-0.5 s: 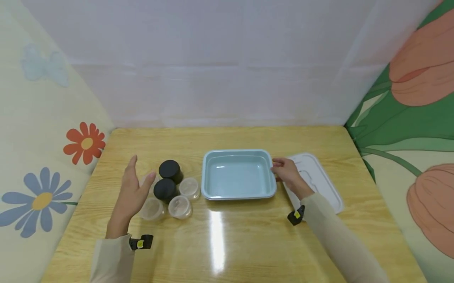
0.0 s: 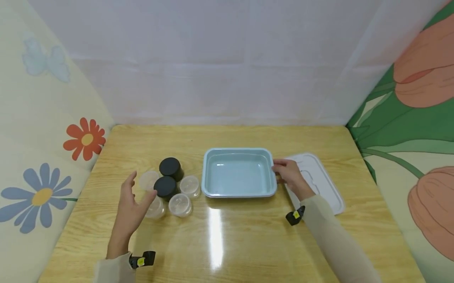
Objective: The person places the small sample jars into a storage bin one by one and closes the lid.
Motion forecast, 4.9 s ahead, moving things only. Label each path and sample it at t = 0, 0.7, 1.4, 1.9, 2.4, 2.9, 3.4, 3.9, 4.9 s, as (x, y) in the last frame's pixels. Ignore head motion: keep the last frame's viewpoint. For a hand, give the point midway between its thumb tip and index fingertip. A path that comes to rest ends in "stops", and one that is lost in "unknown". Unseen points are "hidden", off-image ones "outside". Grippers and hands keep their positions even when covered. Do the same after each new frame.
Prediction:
small clear plastic jar: (155, 208) (155, 208) (150, 207) (150, 207) (148, 207) (145, 202) (145, 195) (151, 190) (187, 183)
left hand: (138, 180) (146, 200) (144, 205) (144, 205) (141, 205) (138, 200) (138, 195) (145, 190) (181, 178)

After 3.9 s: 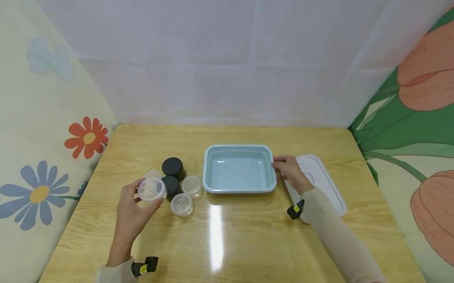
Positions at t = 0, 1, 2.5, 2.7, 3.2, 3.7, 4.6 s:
small clear plastic jar: (152, 191) (188, 182) (236, 160) (240, 159) (248, 156) (252, 158) (256, 161)
left hand: (146, 190) (182, 179) (230, 159) (233, 158) (241, 155) (245, 157) (248, 160)

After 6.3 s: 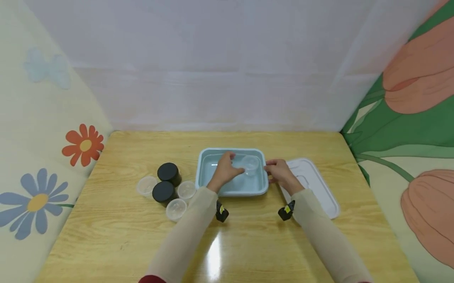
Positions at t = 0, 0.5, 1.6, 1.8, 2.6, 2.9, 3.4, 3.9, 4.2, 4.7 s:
left hand: (232, 162) (230, 162) (199, 163) (194, 165) (173, 179) (169, 187) (168, 197) (168, 206) (170, 208) (171, 209)

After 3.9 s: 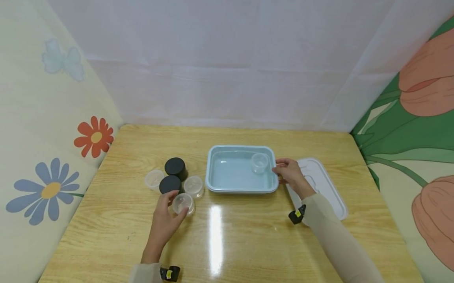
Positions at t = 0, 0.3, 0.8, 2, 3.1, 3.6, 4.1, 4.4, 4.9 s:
small clear plastic jar: (183, 205) (184, 205) (185, 206) (187, 204) (199, 184) (218, 170) (236, 167) (245, 167) (256, 169)
left hand: (174, 200) (176, 202) (177, 204) (181, 203) (194, 183) (213, 168) (230, 165) (239, 167) (250, 169)

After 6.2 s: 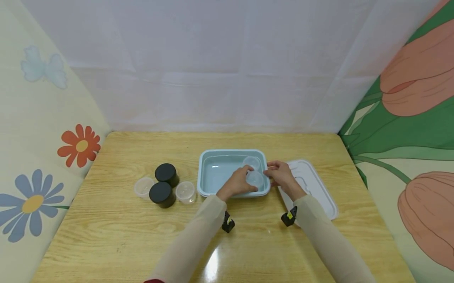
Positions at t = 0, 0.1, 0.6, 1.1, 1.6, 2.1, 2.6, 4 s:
left hand: (248, 179) (248, 180) (248, 181) (247, 181) (241, 176) (236, 174) (227, 171) (188, 178)

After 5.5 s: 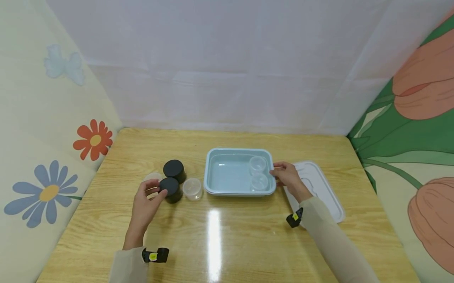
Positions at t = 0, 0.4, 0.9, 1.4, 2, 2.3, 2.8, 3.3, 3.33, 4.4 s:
small black jar: (170, 190) (170, 190) (170, 190) (170, 189) (171, 190) (171, 190) (171, 190) (168, 188) (168, 188) (170, 178)
left hand: (154, 184) (155, 186) (158, 187) (160, 188) (160, 189) (161, 189) (162, 189) (160, 187) (160, 187) (163, 177)

